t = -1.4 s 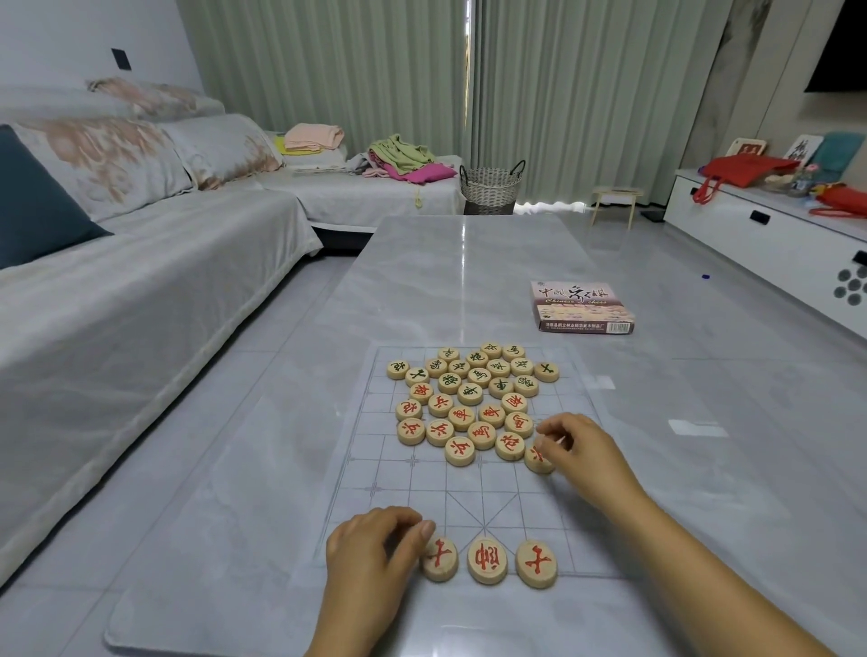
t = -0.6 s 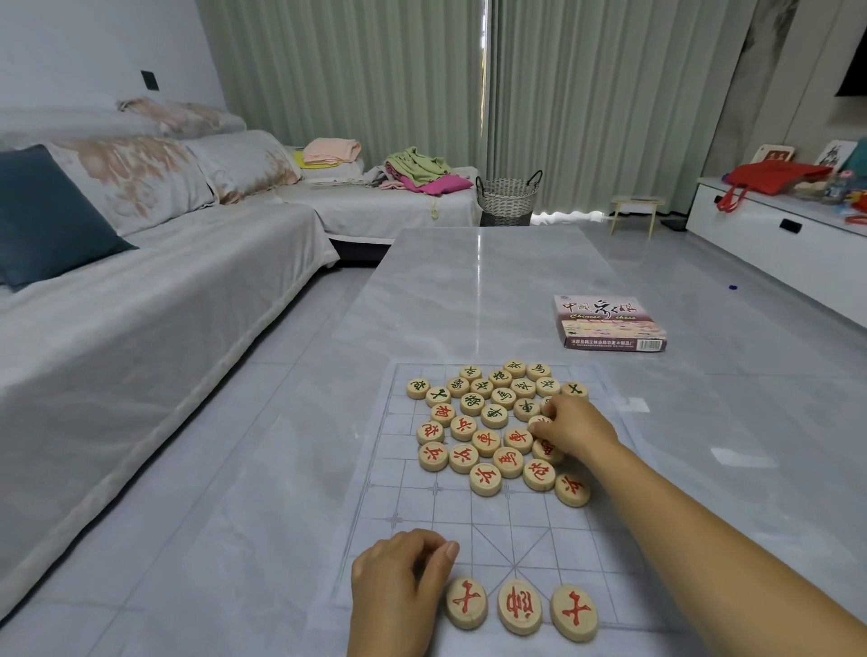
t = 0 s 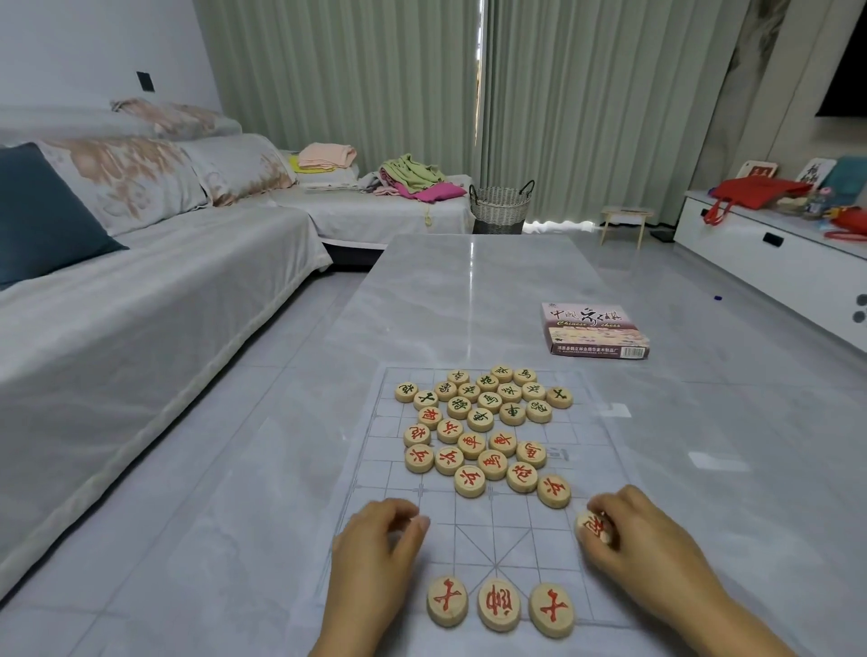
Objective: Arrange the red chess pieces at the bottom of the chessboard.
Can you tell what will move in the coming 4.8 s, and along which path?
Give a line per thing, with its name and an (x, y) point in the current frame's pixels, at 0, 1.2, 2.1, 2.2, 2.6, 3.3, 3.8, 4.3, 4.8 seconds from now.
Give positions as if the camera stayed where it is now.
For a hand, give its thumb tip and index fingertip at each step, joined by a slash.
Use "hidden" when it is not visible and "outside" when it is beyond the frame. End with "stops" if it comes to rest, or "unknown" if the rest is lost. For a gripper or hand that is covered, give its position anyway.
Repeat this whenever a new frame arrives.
red elephant chess piece: (593, 527) (594, 537) (609, 616) stops
red elephant chess piece: (429, 417) (399, 561) (403, 602) stops
red horse chess piece: (531, 454) (531, 454) (531, 454) (531, 454) (531, 454) (531, 454) (531, 452) (623, 543) (617, 539)
left hand: (426, 512)/(427, 505) (400, 582)/(421, 528) (410, 616)/(407, 570) (409, 613)/(406, 567) (407, 611)/(405, 564) (414, 607)/(397, 549) (409, 590)/(396, 548) (390, 528)/(387, 514) (437, 453)/(440, 436)
right hand: (574, 512)/(576, 493) (578, 545)/(587, 514) (594, 629)/(592, 569) (593, 630)/(592, 570) (591, 633)/(591, 571) (570, 508)/(574, 472) (516, 447)/(536, 446) (605, 542)/(610, 520) (602, 545)/(604, 516)

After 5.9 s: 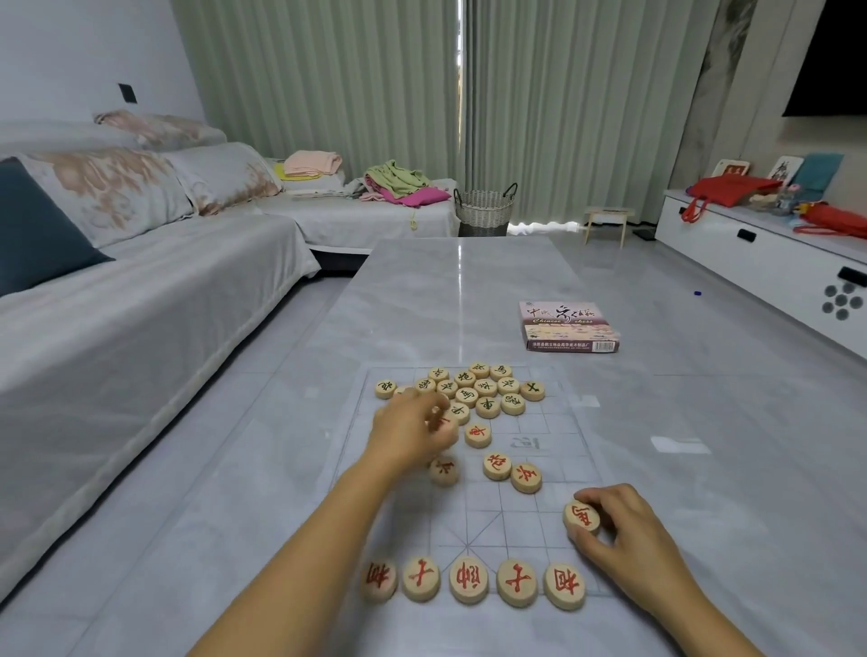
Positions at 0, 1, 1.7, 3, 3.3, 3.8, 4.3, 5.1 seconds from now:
red horse chess piece: (581, 516) (617, 557) (606, 590) stops
red horse chess piece: (439, 419) (328, 576) stops
red chariot chess piece: (478, 433) (478, 433) (478, 433) (478, 433) (477, 434) (580, 472) (601, 506) (599, 504)
red chariot chess piece: (445, 435) (445, 435) (445, 435) (445, 435) (445, 435) (445, 435) (444, 433) (321, 480)
left hand: (450, 422)/(446, 405) (332, 602)/(340, 552) (337, 603)/(340, 557) (344, 600)/(333, 544) (343, 586)/(326, 545) (327, 521)/(326, 510) (437, 429)/(454, 412) (329, 487)/(323, 475)
right hand: (568, 524)/(571, 498) (605, 575)/(604, 531) (591, 610)/(597, 569) (522, 467)/(525, 449) (473, 438)/(488, 421) (572, 488)/(573, 468) (582, 524)/(595, 493) (589, 522)/(595, 490)

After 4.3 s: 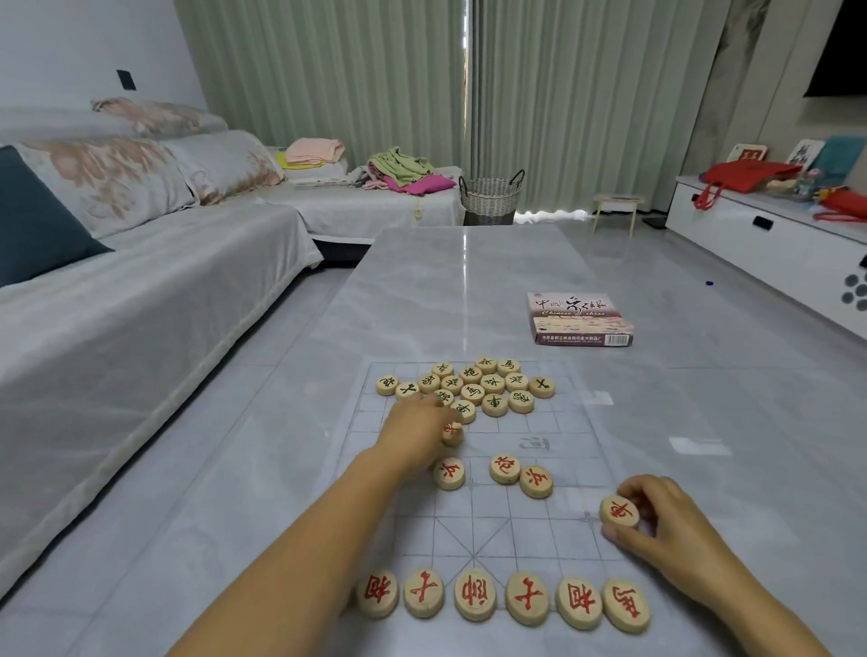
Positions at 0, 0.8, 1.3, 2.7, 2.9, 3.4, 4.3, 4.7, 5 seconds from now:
red chariot chess piece: (619, 512) (618, 511) (667, 575) (675, 605) (676, 604) (679, 612) (673, 601) stops
red chariot chess piece: (451, 432) (320, 483) (298, 563) (290, 584) stops
left hand: (443, 428)/(461, 409) (329, 490)/(323, 478) (300, 595)/(302, 544) (288, 607)/(304, 567) (288, 607)/(305, 575) (293, 608)/(302, 563) (293, 613)/(296, 568) (292, 613)/(296, 562) (294, 570)/(291, 530)
right hand: (599, 531)/(613, 498) (606, 529)/(612, 495) (659, 592)/(651, 545) (670, 629)/(657, 583) (672, 630)/(656, 582) outside/(655, 577) (661, 601)/(654, 567) (644, 542)/(642, 519) (591, 513)/(588, 492)

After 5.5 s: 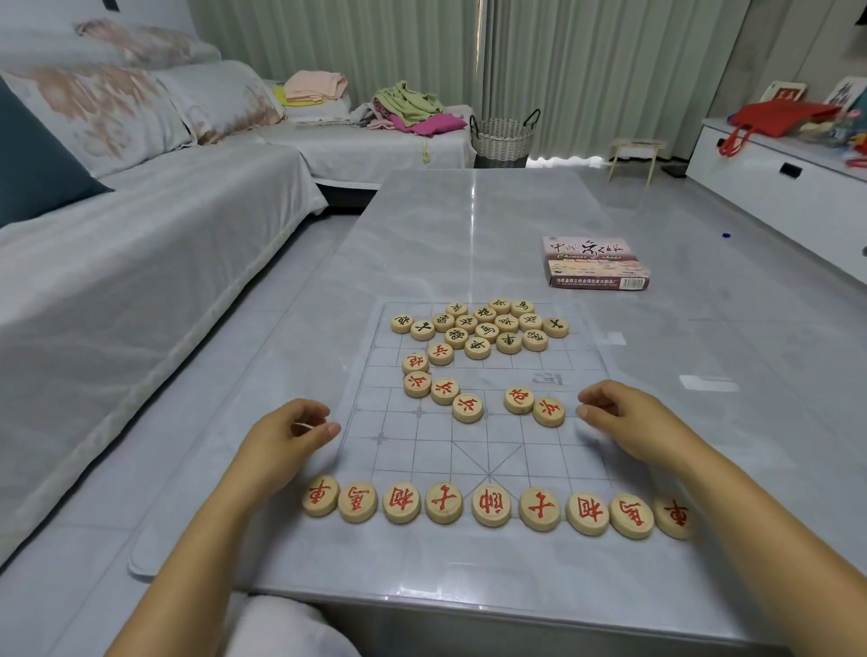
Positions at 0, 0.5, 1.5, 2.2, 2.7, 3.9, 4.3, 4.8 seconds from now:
red cannon chess piece: (519, 400) (518, 399) (615, 425) (603, 440) stops
red cannon chess piece: (416, 363) (416, 363) (408, 369) (374, 428) (375, 430) stops
red soldier chess piece: (549, 410) (549, 410) (549, 410) (549, 410) (549, 410) (630, 409) (632, 414) (633, 415)
red soldier chess piece: (467, 408) (467, 408) (467, 408) (467, 408) (467, 408) (467, 408) (473, 408) (517, 403)
left hand: (338, 421)/(332, 411) (404, 356)/(396, 344) (415, 373)/(416, 356) (370, 443)/(367, 398) (380, 437)/(376, 408) (377, 415)/(365, 389) (474, 397)/(466, 372) (502, 401)/(522, 372)
right hand: (576, 404)/(574, 394) (523, 390)/(528, 372) (609, 426)/(604, 402) (591, 451)/(592, 425) (587, 453)/(594, 430) (636, 382)/(636, 401) (628, 426)/(629, 397) (626, 426)/(627, 393)

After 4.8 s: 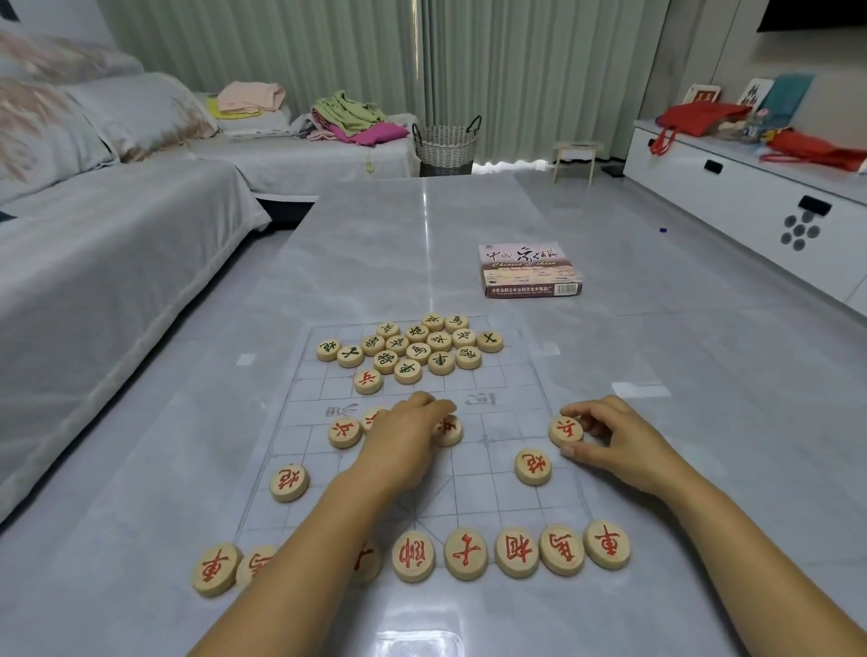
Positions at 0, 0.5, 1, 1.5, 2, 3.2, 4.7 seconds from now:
red soldier chess piece: (566, 431) (576, 410) (564, 431) stops
red soldier chess piece: (447, 429) (474, 428) (479, 432) (485, 434) (485, 435) hidden hidden
red soldier chess piece: (374, 421) (374, 421) (374, 421) (374, 421) (374, 421) (381, 418) (414, 441)
red soldier chess piece: (344, 431) (344, 431) (344, 431) (344, 431) (344, 431) (315, 441) (339, 447)
left hand: (430, 430)/(452, 395) (471, 433)/(479, 401) (482, 439)/(476, 406) (491, 441)/(477, 413) (492, 440)/(476, 412) (330, 436)/(308, 418) (349, 448)/(347, 415)
right hand: (559, 444)/(559, 408) (567, 417)/(573, 398) (556, 435)/(560, 407) (555, 437)/(559, 410) (555, 438)/(560, 411) (375, 414)/(371, 406) (405, 447)/(397, 413)

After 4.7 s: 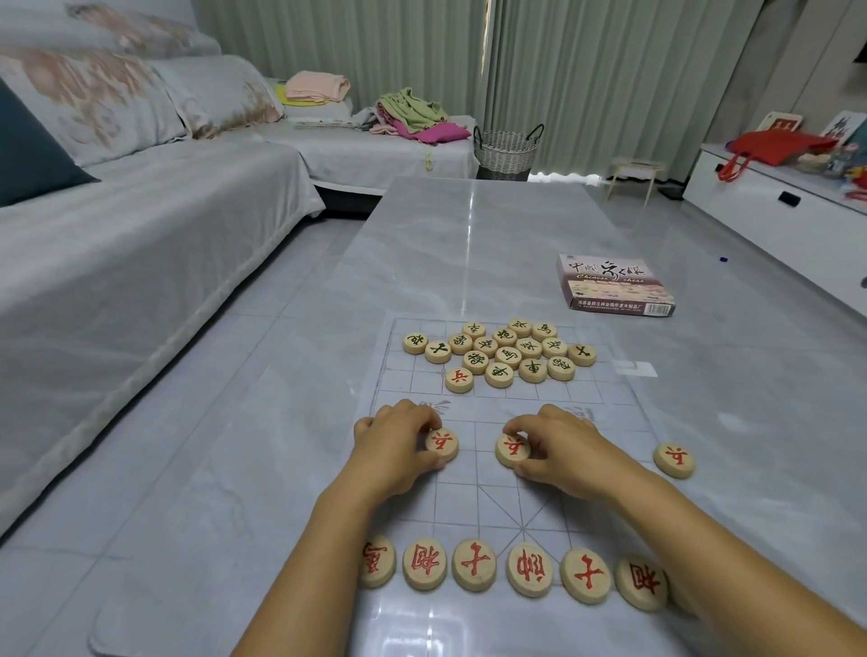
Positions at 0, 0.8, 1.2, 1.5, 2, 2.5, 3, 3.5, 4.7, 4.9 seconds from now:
red soldier chess piece: (459, 381) (459, 381) (459, 381) (459, 381) (459, 381) (436, 387) (364, 435) stops
left hand: (447, 447)/(443, 413) (354, 436)/(352, 412) (403, 490)/(390, 448) (401, 494)/(389, 451) (396, 443)/(369, 426) (340, 442)/(340, 436) (354, 446)/(342, 419) (375, 456)/(361, 421) (366, 451)/(358, 417) (368, 452)/(362, 423)
right hand: (507, 454)/(496, 417) (501, 457)/(504, 422) (501, 457)/(503, 420) (501, 458)/(503, 420) (488, 399)/(494, 377) (423, 385)/(433, 367) (388, 431)/(366, 400) (385, 415)/(375, 392) (667, 469)/(667, 434) (668, 467)/(668, 435)

